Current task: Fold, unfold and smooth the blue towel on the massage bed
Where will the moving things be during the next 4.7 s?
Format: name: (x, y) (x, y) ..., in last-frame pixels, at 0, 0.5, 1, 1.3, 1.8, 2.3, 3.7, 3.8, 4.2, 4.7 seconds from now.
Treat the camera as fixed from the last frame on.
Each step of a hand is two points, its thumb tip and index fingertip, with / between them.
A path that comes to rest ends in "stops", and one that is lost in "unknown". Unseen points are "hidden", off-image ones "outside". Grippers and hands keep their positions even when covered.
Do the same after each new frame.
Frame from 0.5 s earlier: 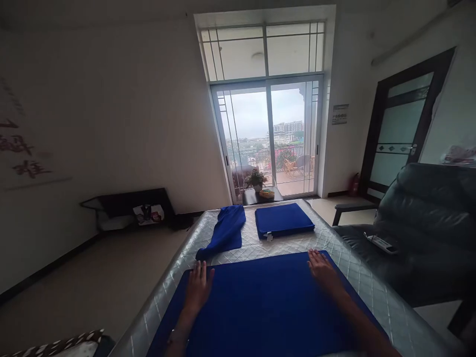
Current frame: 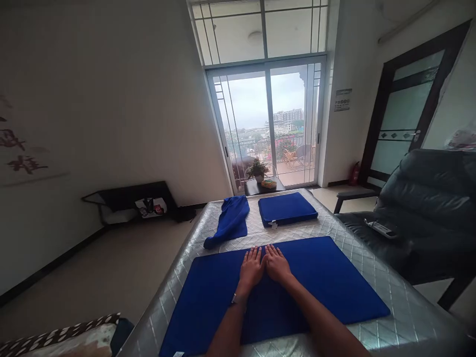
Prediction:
left hand: (265, 258)/(261, 248) (224, 259)/(219, 252) (203, 264)/(196, 258) (203, 261)/(195, 255) (270, 268)/(265, 254) (197, 289)/(187, 279) (199, 309)/(193, 291) (211, 302)/(202, 287) (262, 300)/(257, 279) unknown
right hand: (265, 258)/(264, 247) (310, 248)/(311, 239) (324, 247)/(327, 238) (326, 244)/(327, 236) (268, 268)/(267, 255) (335, 258)/(336, 247) (339, 280)/(337, 266) (329, 280)/(326, 265) (280, 288)/(280, 271) (349, 287)/(345, 271)

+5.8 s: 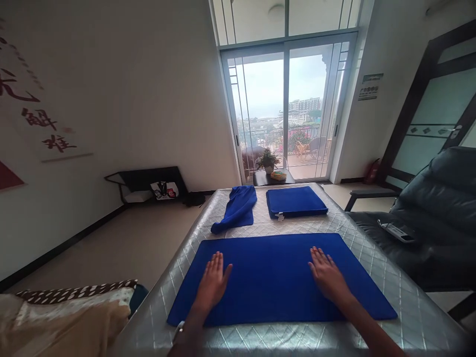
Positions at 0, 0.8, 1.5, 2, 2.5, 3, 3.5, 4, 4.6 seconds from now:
blue towel with white tag: (273, 277) (273, 277) (273, 277) (273, 277) (273, 277) (274, 276) (272, 279) (261, 277) (228, 280)
left hand: (230, 269)/(222, 256) (200, 274)/(191, 264) (253, 248)/(248, 239) (213, 248)/(205, 241) (238, 242)/(229, 236) (393, 315)/(385, 309) unknown
right hand: (311, 266)/(310, 252) (343, 263)/(344, 251) (295, 246)/(295, 236) (336, 243)/(338, 235) (339, 235)/(336, 236) (339, 234)/(337, 235) (339, 234)/(337, 235) (311, 229)/(309, 230) (207, 229)/(205, 229)

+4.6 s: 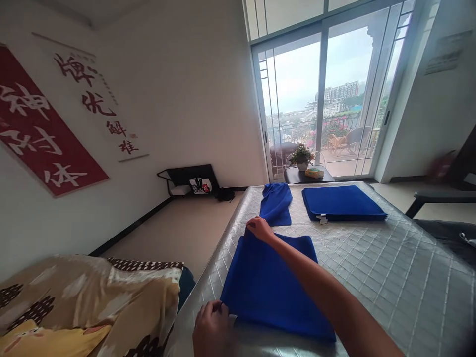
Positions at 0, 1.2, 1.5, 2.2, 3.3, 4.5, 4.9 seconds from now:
blue towel with white tag: (272, 283) (284, 282) (322, 273) outside (319, 281) (360, 289) (339, 252)
left hand: (222, 305)/(223, 306) (221, 285)/(224, 273) (241, 263)/(238, 246) outside (284, 333)/(283, 326) (292, 220)/(286, 220) (285, 262)/(284, 263)
right hand: (249, 227)/(246, 227) (298, 225)/(295, 223) (383, 218)/(370, 215) outside (398, 322)/(383, 322) (433, 230)/(416, 227) (423, 291)/(404, 285)

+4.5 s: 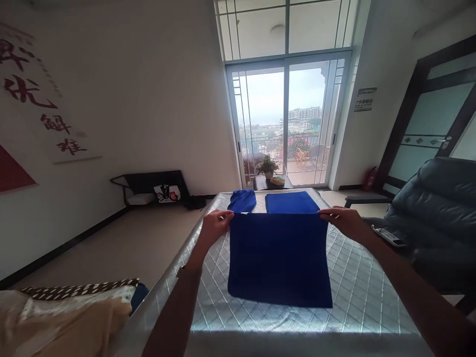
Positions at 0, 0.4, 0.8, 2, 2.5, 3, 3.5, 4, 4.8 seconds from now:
blue towel with white tag: (279, 259) (274, 238) (273, 257) (271, 263) stops
left hand: (237, 213)/(235, 215) (234, 250)/(235, 253) (237, 282)/(238, 284) (229, 290)/(232, 283) (280, 276)/(274, 261) (245, 290)/(235, 274) (240, 290)/(233, 275) (295, 262)/(287, 250) (247, 266)/(237, 255)
right hand: (319, 214)/(318, 215) (318, 256)/(313, 256) (319, 285)/(312, 286) (298, 283)/(299, 268) (299, 283)/(299, 267) (299, 284)/(299, 270) (292, 260)/(295, 248) (294, 260)/(296, 248) (289, 242)/(291, 233)

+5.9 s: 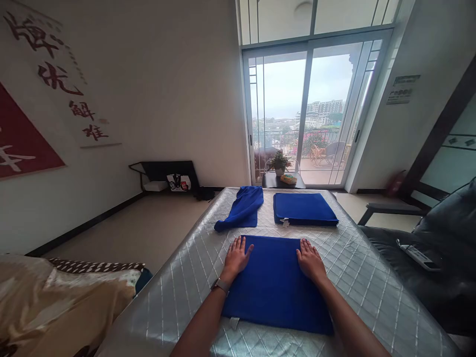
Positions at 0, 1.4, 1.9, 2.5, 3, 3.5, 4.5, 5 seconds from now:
blue towel with white tag: (274, 280) (274, 280) (274, 280) (274, 280) (274, 280) (272, 278) (270, 271) (271, 266)
left hand: (253, 247)/(245, 238) (253, 244)/(245, 235) (252, 245)/(244, 236) (299, 248)/(294, 240) (256, 242)/(249, 234) (245, 235)/(245, 237) (240, 235)/(242, 235) (225, 226)/(225, 224)
right hand: (298, 251)/(301, 241) (297, 251)/(300, 241) (295, 249)/(299, 239) (299, 252)/(298, 240) (296, 249)/(299, 239) (305, 239)/(304, 236) (305, 237)/(306, 238) (336, 234)/(337, 233)

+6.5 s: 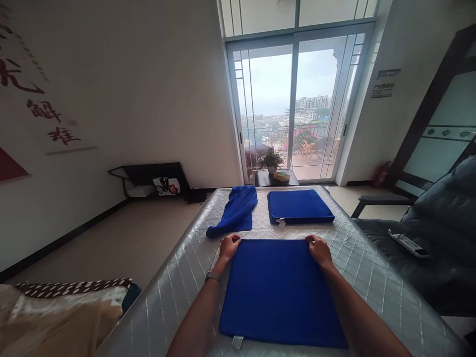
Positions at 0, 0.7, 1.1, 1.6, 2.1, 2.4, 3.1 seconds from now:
left hand: (240, 241)/(241, 240) (296, 255)/(292, 244) (254, 251)/(247, 241) (313, 259)/(307, 247) (250, 266)/(240, 254) (284, 271)/(275, 256) (240, 301)/(230, 280)
right hand: (310, 241)/(305, 240) (301, 254)/(301, 242) (300, 253)/(301, 242) (303, 263)/(300, 247) (304, 261)/(305, 247) (305, 279)/(307, 262) (308, 281)/(307, 264)

